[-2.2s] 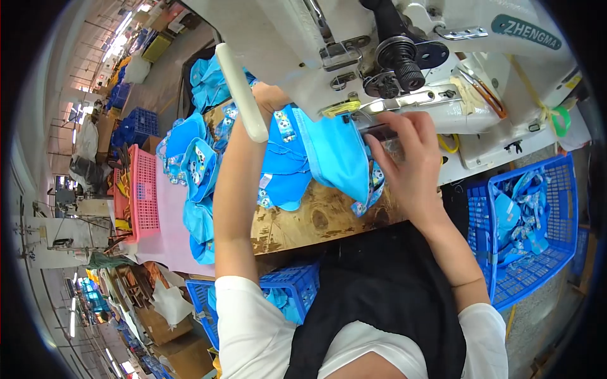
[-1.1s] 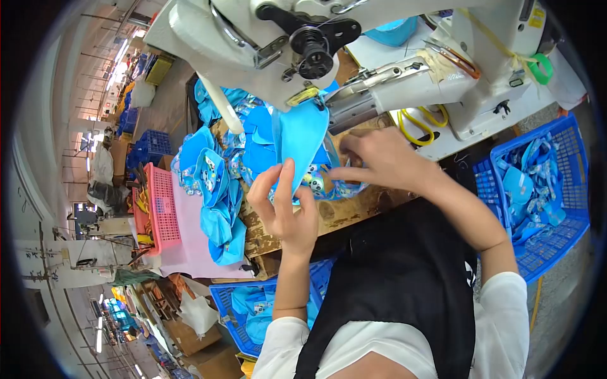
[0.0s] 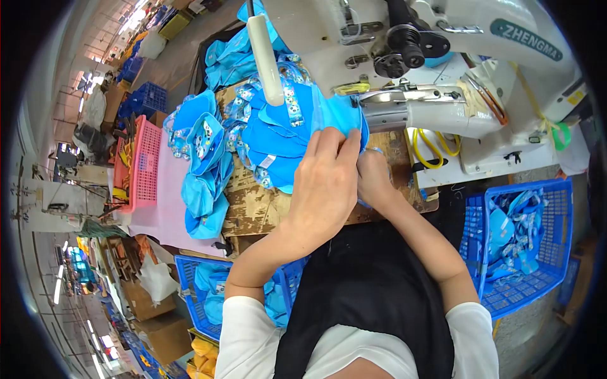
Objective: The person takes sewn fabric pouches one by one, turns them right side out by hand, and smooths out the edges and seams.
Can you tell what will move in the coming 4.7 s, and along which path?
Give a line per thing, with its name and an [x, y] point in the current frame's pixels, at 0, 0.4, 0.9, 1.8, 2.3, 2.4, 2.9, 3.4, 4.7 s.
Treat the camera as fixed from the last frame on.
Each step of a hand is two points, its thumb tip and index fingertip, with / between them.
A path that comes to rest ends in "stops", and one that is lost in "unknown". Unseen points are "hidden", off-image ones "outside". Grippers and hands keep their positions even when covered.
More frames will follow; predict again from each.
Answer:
left hand: [347, 162]/[358, 136] [346, 140]/[357, 119] [351, 144]/[358, 125] [358, 149]/[361, 118] [334, 176]/[356, 142] [342, 180]/[369, 146] [348, 162]/[364, 129] [345, 153]/[350, 122] [322, 161]/[334, 136]
right hand: [338, 152]/[354, 170] [337, 141]/[343, 164] [337, 142]/[339, 164] [361, 140]/[369, 164] [362, 172]/[376, 188] [363, 173]/[375, 189] [369, 163]/[380, 183] [380, 156]/[383, 160] [345, 169]/[354, 172]

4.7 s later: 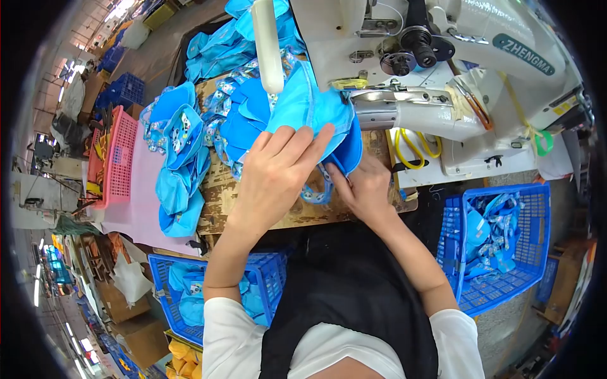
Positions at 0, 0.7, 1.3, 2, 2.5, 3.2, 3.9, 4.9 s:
blue fabric pouch with patterned strap: [318, 118] [313, 107] [312, 100] [307, 101] [318, 107] [325, 119] [316, 108] [322, 130]
left hand: [310, 156]/[324, 131] [331, 142]/[339, 117] [341, 133]/[349, 114] [336, 131]/[345, 113] [339, 141]/[347, 122] [342, 161]/[349, 134] [342, 141]/[351, 118] [282, 163]/[295, 129]
right hand: [331, 166]/[340, 169] [327, 159]/[338, 173] [336, 144]/[347, 157] [334, 141]/[335, 162] [339, 137]/[338, 162] [348, 152]/[353, 162] [354, 126]/[355, 131] [348, 206]/[345, 216]

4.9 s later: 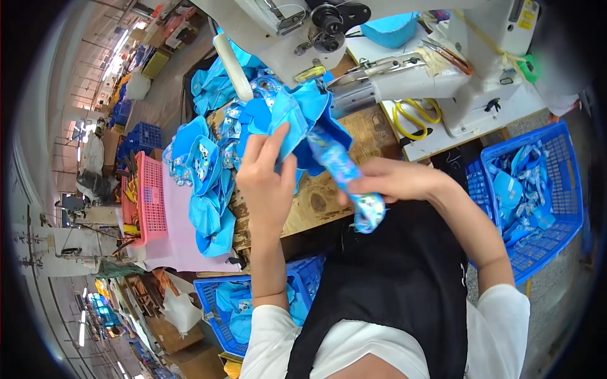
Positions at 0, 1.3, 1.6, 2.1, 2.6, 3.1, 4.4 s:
blue fabric pouch with patterned strap: [305, 121] [305, 108] [304, 104] [303, 107] [308, 111] [307, 107] [311, 103]
left hand: [280, 158]/[281, 126] [321, 137]/[328, 109] [325, 127]/[327, 103] [327, 130]/[327, 111] [326, 135]/[327, 112] [324, 130]/[326, 109] [325, 128]/[326, 103]
right hand: [349, 183]/[351, 194] [326, 143]/[331, 158] [328, 132]/[330, 154] [332, 125]/[333, 151] [334, 121]/[343, 147] [332, 139]/[342, 167] [332, 137]/[346, 151]

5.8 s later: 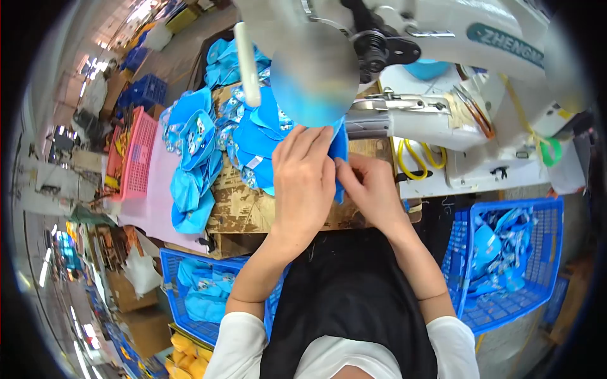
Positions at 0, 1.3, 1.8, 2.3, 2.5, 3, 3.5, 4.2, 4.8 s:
blue fabric pouch with patterned strap: [321, 133] [317, 146] [312, 139] [322, 140] [310, 142] [329, 140] stops
left hand: [329, 161]/[332, 132] [295, 174]/[297, 154] [296, 162]/[293, 154] [301, 161]/[298, 157] [346, 201]/[348, 196] [329, 170]/[338, 132] [319, 160]/[331, 140] [330, 163]/[341, 146] [312, 138]/[328, 122]
right hand: [339, 164]/[347, 181] [347, 171]/[349, 160] [323, 187]/[304, 166] [329, 191]/[314, 171] [310, 183]/[300, 165] [360, 164]/[363, 162] [340, 161]/[344, 184] [338, 161]/[342, 175] [331, 158]/[336, 130]

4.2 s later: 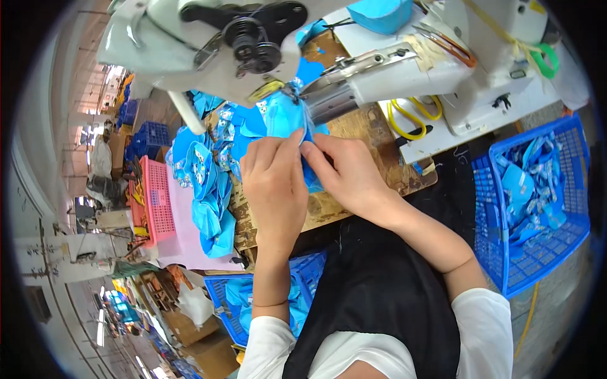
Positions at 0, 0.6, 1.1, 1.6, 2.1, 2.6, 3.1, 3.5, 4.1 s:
blue fabric pouch with patterned strap: [292, 128] [284, 130] [293, 132] [281, 125] [273, 120] [283, 128] [275, 124] [269, 126] [279, 122]
left hand: [302, 155]/[306, 135] [270, 139]/[279, 117] [290, 154]/[296, 133] [289, 149]/[297, 125] [285, 136]/[282, 121] [277, 158]/[269, 150] [290, 157]/[286, 142] [275, 157]/[272, 139] [305, 159]/[306, 141]
right hand: [308, 150]/[320, 163] [294, 152]/[296, 121] [307, 163]/[305, 153] [314, 157]/[315, 161] [316, 132]/[317, 139] [307, 157]/[308, 151] [301, 155]/[299, 171] [293, 152]/[300, 177] [301, 152]/[311, 162]

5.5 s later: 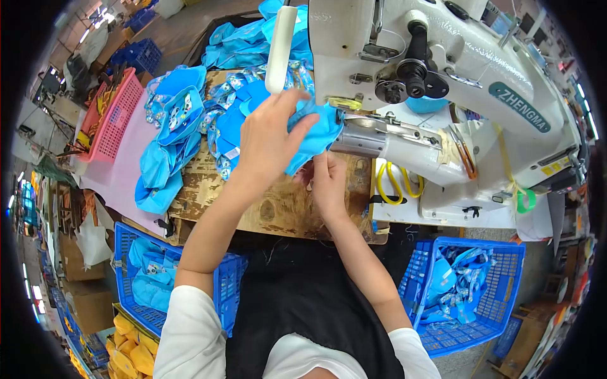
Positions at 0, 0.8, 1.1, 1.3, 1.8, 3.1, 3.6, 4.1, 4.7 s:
blue fabric pouch with patterned strap: [313, 133] [308, 146] [308, 149] [309, 149] [316, 156] [317, 130] [318, 132] [320, 131] [269, 70]
left hand: [303, 114]/[298, 104] [309, 118]/[298, 115] [305, 123]/[295, 120] [307, 117]/[300, 108] [316, 128]/[308, 114] [314, 121]/[294, 88] [304, 107]/[292, 89] [300, 109]/[292, 105] [253, 48]/[255, 57]
right hand: [318, 147]/[303, 169] [330, 147]/[315, 171] [333, 150]/[326, 174] [335, 154]/[330, 177] [343, 158]/[337, 180] [338, 144]/[339, 163] [532, 198]/[520, 195] [589, 162]/[584, 152] [481, 152]/[477, 142]

